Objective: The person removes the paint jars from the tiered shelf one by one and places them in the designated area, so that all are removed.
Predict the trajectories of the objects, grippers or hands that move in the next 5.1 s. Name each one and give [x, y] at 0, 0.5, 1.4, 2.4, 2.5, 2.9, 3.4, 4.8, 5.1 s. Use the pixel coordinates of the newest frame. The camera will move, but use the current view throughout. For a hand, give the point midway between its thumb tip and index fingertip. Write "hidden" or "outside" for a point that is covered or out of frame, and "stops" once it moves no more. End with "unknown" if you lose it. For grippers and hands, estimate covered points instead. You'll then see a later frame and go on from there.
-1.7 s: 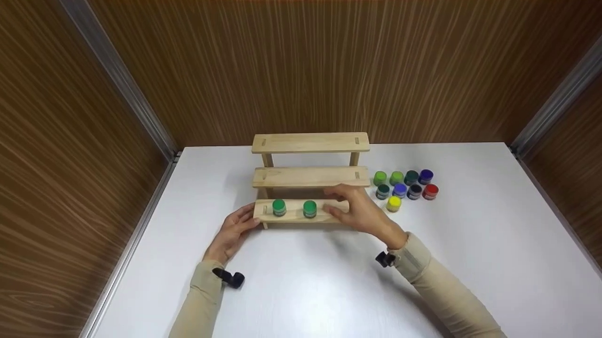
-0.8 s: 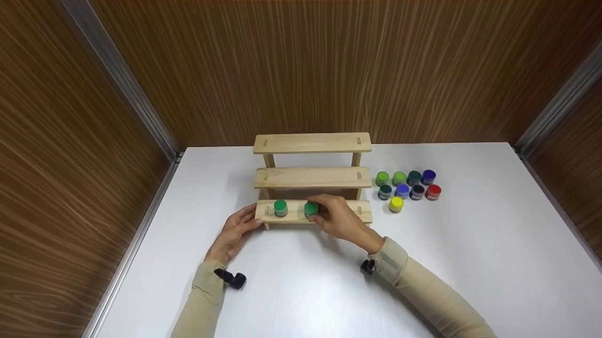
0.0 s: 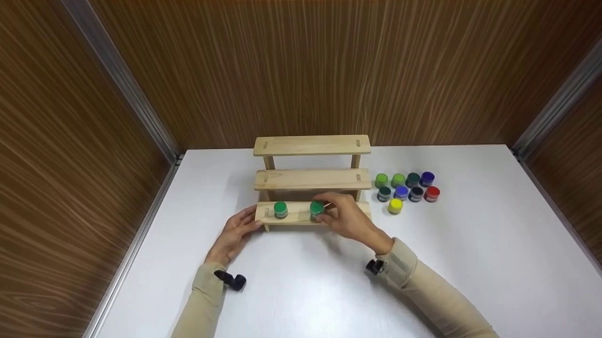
green paint jar: [317, 209] [341, 199] [375, 194] [406, 194] [408, 196] [410, 198] [411, 203] [409, 209] hidden
right hand: [321, 207] [344, 198] [379, 192] [411, 192] [413, 193] [417, 195] [417, 200] [404, 189] [381, 187]

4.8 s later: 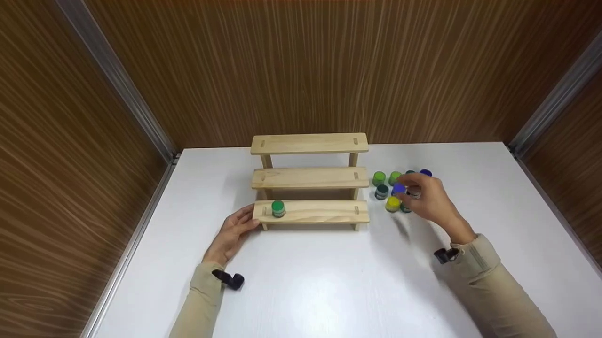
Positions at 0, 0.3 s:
right hand: [401, 187] [379, 185]

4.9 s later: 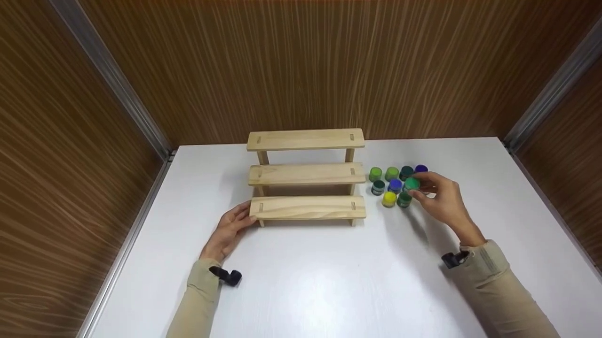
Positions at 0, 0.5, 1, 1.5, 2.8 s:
green paint jar: [411, 186] [417, 186] [419, 190] [420, 194] [420, 198]
right hand: [416, 183] [421, 182] [426, 187] [425, 189] [424, 196]

